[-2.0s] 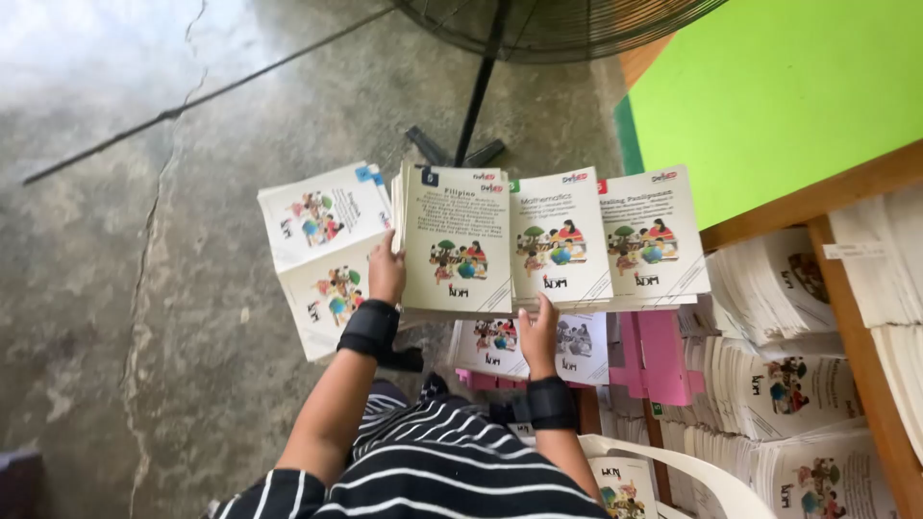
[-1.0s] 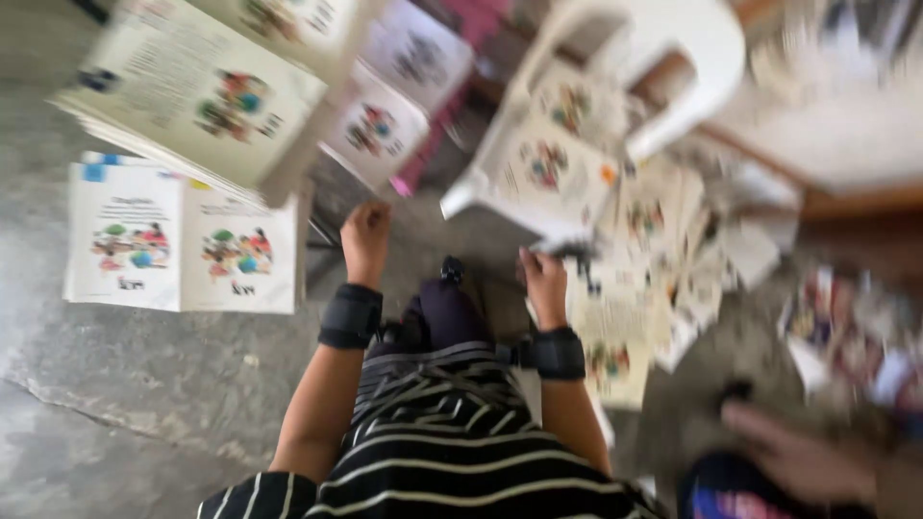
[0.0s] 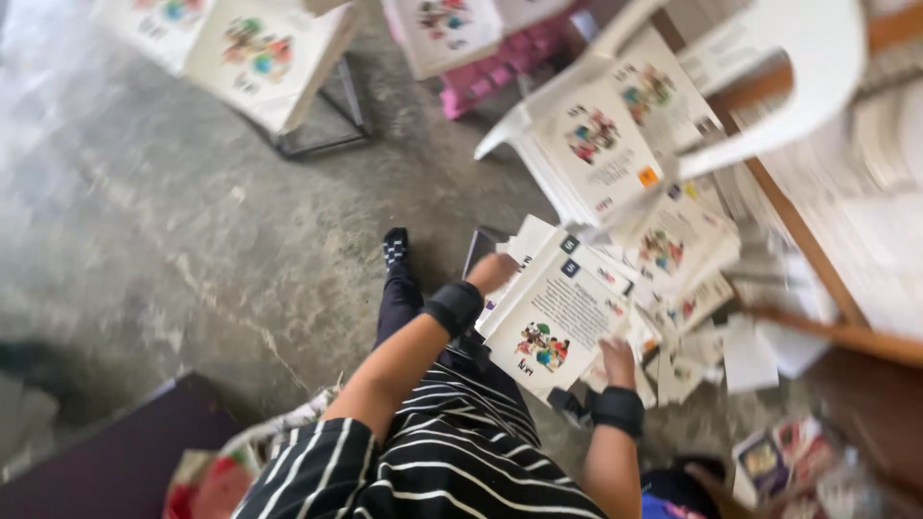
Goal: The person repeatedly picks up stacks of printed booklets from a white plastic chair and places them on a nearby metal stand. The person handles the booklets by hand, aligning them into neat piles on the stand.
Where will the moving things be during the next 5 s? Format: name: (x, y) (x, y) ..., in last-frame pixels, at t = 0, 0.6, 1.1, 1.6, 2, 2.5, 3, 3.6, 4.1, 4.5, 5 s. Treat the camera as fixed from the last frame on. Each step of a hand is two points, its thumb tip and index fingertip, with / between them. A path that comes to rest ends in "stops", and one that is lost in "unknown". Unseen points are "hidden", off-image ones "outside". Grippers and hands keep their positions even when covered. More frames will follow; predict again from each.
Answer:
Filipino 5 booklet with navy tab: (555, 324) (562, 311) (579, 319) (593, 343) (572, 315) (529, 247) (397, 129) outside outside outside outside
left hand: (510, 268)/(516, 263) (516, 308)/(508, 293) (510, 318)/(524, 300) (515, 315)/(530, 304) (515, 298)/(523, 290) (458, 262)/(459, 261) (305, 155)/(314, 153) (162, 30)/(183, 31) outside outside outside
right hand: (601, 338)/(621, 339) (602, 323)/(609, 316) (612, 334)/(613, 334) (623, 374)/(626, 362) (603, 330)/(599, 319) (564, 293)/(555, 290) (447, 186)/(437, 179) (341, 48)/(335, 41) outside outside outside

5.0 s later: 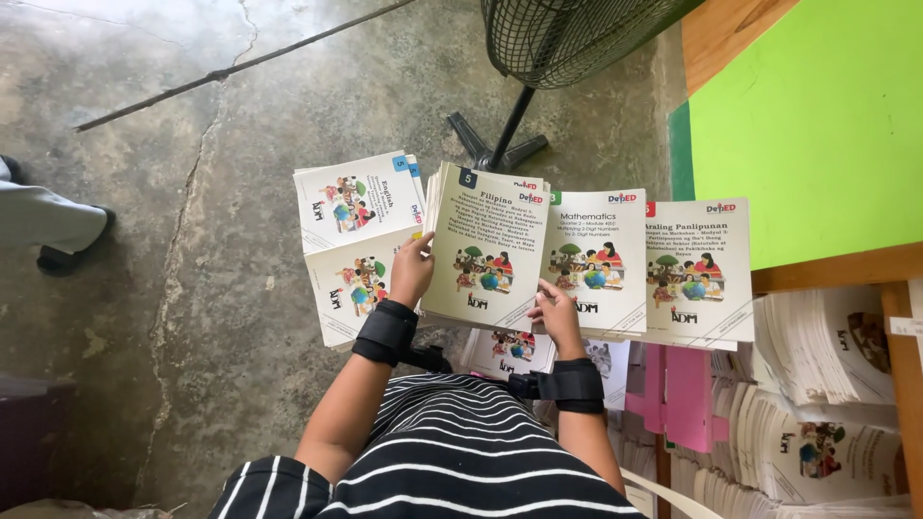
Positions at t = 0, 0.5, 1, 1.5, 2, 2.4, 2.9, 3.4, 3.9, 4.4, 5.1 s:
Filipino 5 booklet with navy tab: (487, 249) (487, 245) (490, 241) (518, 239) stops
left hand: (431, 259)/(433, 234) (432, 265)/(431, 240) (438, 262)/(434, 242) (462, 265)/(463, 249) (424, 301)/(429, 311) (397, 368)/(403, 366) (452, 507)/(467, 514) outside outside outside outside
right hand: (542, 294)/(541, 281) (532, 296)/(542, 272) (535, 297)/(547, 272) (575, 317)/(577, 317) (541, 403)/(543, 384) outside/(490, 513) outside outside outside outside outside

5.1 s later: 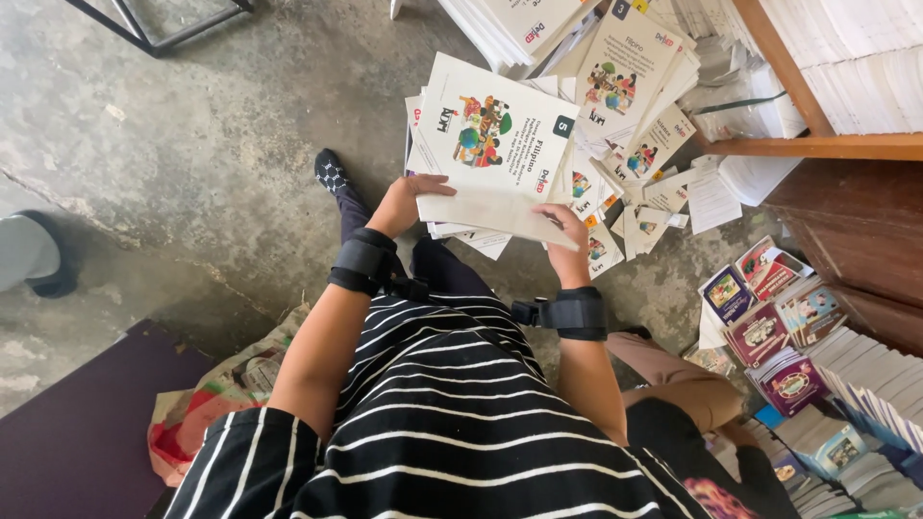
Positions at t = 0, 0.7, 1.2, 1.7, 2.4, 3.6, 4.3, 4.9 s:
Filipino 5 booklet with dark green tab: (490, 212) (490, 192) (353, 80) outside outside outside outside outside
left hand: (430, 197)/(455, 189) (419, 199)/(429, 191) (235, 177)/(235, 157) outside outside outside outside outside
right hand: (535, 220)/(533, 209) (531, 209)/(531, 205) (393, 183)/(400, 188) (74, 153)/(52, 37) outside outside outside outside

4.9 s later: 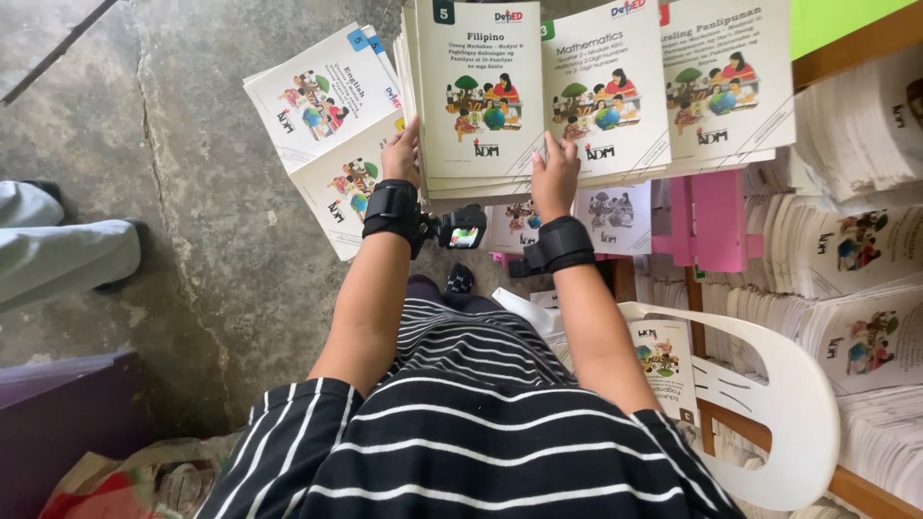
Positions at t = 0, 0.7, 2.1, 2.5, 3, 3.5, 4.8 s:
Filipino 5 booklet with dark green tab: (512, 505) (512, 505) (599, 499) (573, 484) (623, 478) (621, 476) (434, 192)
left hand: (417, 116)/(414, 126) (458, 207)/(456, 190) (548, 456)/(563, 436) (518, 440)/(510, 406) (563, 428)/(564, 403) (545, 411)/(543, 385) (405, 172)/(408, 132)
right hand: (535, 157)/(547, 133) (552, 338)/(557, 331) (542, 503)/(575, 475) (560, 518)/(598, 501) (575, 501)/(592, 487) (595, 498)/(614, 483) (529, 248)/(530, 238)

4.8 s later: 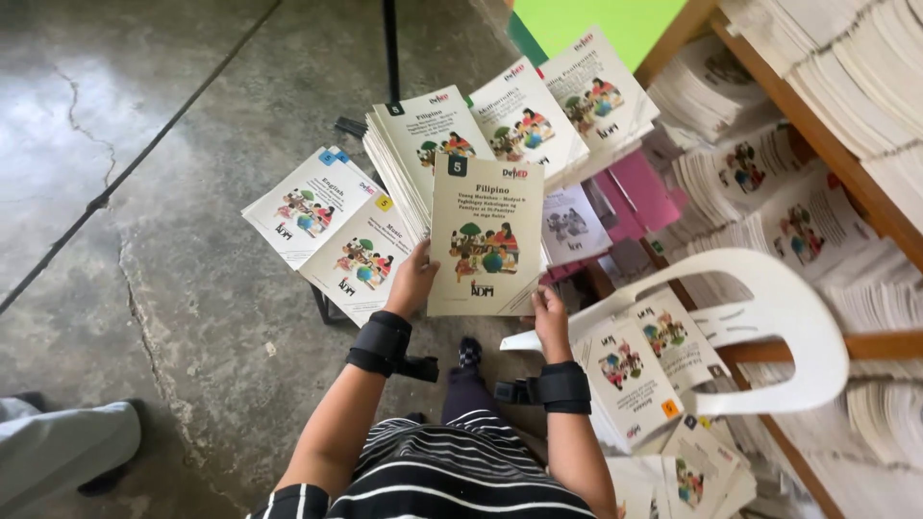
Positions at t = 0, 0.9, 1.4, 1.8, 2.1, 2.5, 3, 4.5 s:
Filipino 5 booklet with dark green tab: (486, 238) (505, 113) (520, 99) (529, 85) (532, 85) (542, 63) (542, 63) hidden
stack of Edukasyong Pantahanan booklets with purple tabs: (624, 497) (624, 497) (624, 497) (624, 497) (624, 497) (624, 497) (624, 497) (674, 444)
left hand: (437, 265)/(430, 240) (436, 206)/(424, 191) (443, 207)/(431, 190) (448, 205)/(430, 182) (452, 205)/(433, 186) (455, 211)/(449, 186) (463, 215)/(470, 227) (665, 386)/(671, 385)
right hand: (536, 294)/(534, 288) (524, 187)/(521, 170) (532, 189)/(516, 174) (536, 190)/(517, 176) (537, 191)/(522, 170) (563, 205)/(551, 204) (576, 293)/(568, 284) (752, 441)/(761, 434)

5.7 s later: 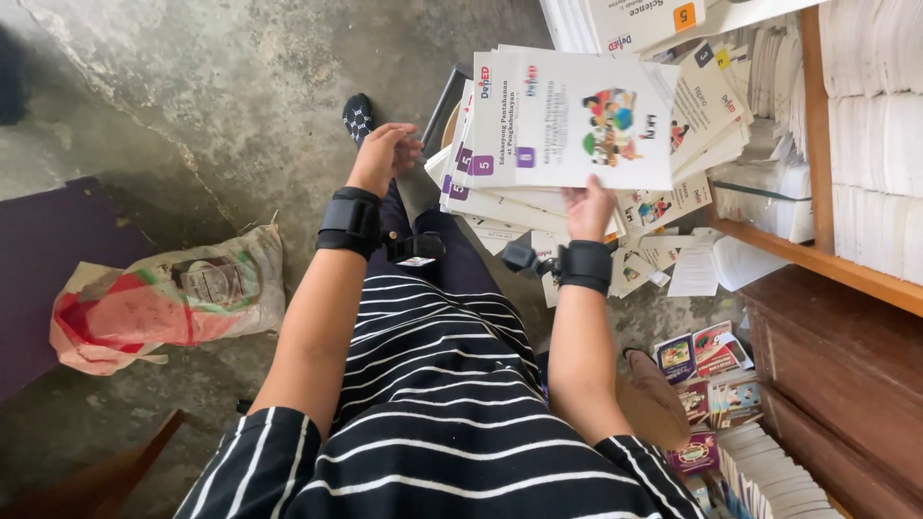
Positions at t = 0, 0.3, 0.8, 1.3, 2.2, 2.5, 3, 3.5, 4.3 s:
stack of Edukasyong Pantahanan booklets with purple tabs: (565, 125) (501, 126) (486, 132) (486, 164) (480, 153) (474, 162) (459, 166) (459, 163) (473, 188)
left hand: (402, 130)/(413, 127) (415, 141)/(420, 136) (433, 141)/(411, 128) (412, 119)/(389, 110) (382, 86)/(374, 97) (411, 136)/(401, 139) (412, 159)/(392, 149) (420, 169)/(397, 146) (407, 204)/(429, 143)
right hand: (597, 171)/(601, 172) (539, 189)/(538, 193) (563, 183)/(605, 161) (549, 195)/(592, 170) (505, 186)/(553, 182) (513, 195)/(546, 198) (502, 206)/(536, 187) (495, 201)/(534, 188) (512, 224)/(528, 210)

